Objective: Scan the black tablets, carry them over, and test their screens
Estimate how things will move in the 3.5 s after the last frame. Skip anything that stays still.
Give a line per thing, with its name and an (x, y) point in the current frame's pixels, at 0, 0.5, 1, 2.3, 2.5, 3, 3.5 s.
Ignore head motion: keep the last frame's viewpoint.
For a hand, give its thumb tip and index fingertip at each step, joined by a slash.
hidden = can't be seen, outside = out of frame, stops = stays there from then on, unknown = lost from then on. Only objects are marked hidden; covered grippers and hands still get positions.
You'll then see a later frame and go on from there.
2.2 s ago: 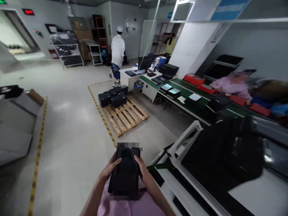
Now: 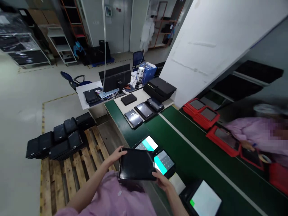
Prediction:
black tablet: (137, 164) (133, 134) (122, 112) (126, 100) stops
left hand: (126, 151)/(125, 146) (120, 120)/(126, 123) (110, 105)/(116, 109) (122, 99)/(121, 101) (121, 99)/(122, 101) (121, 100)/(123, 101) (123, 98)/(124, 100)
right hand: (151, 172)/(149, 167) (143, 142)/(142, 140) (127, 117)/(128, 119) (128, 104)/(129, 106) (126, 104)/(128, 107) (124, 107)/(127, 110) (124, 117)/(125, 117)

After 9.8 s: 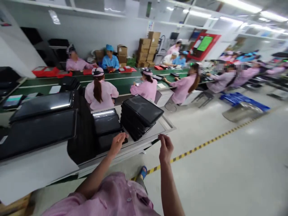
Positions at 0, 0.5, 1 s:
left hand: (125, 134)/(126, 134) (133, 122)/(127, 117) (127, 118)/(123, 114)
right hand: (160, 136)/(159, 135) (162, 112)/(156, 108) (161, 116)/(154, 110)

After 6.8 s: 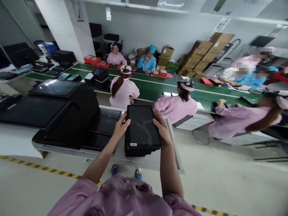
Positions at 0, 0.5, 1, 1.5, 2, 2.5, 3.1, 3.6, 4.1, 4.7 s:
right hand: (153, 119)/(155, 109) (153, 119)/(156, 109) (156, 124)/(154, 115) (161, 133)/(157, 124) (178, 136)/(168, 132) (153, 138)/(154, 128) (157, 145)/(145, 144) (152, 139)/(146, 136) (149, 142)/(146, 135) (150, 143)/(149, 134)

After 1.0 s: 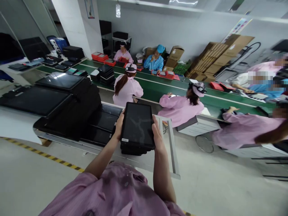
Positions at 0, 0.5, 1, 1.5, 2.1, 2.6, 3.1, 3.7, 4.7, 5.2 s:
right hand: (154, 123)/(153, 114) (157, 133)/(155, 123) (174, 137)/(165, 132) (149, 137)/(151, 127) (151, 144)/(140, 142) (148, 138)/(142, 134) (144, 141)/(142, 134) (145, 141)/(145, 133) (147, 138)/(149, 128) (151, 129)/(149, 120)

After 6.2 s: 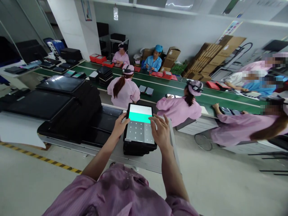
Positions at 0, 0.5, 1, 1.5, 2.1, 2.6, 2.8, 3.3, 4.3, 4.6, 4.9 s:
right hand: (151, 121)/(147, 118) (153, 121)/(146, 119) (149, 123)/(143, 119) (159, 121)/(150, 119) (155, 120)/(148, 119) (154, 119)/(150, 113) (154, 119)/(151, 112) (152, 113)/(148, 110) (157, 114)/(152, 112) (158, 115)/(154, 113) (154, 115)/(149, 114)

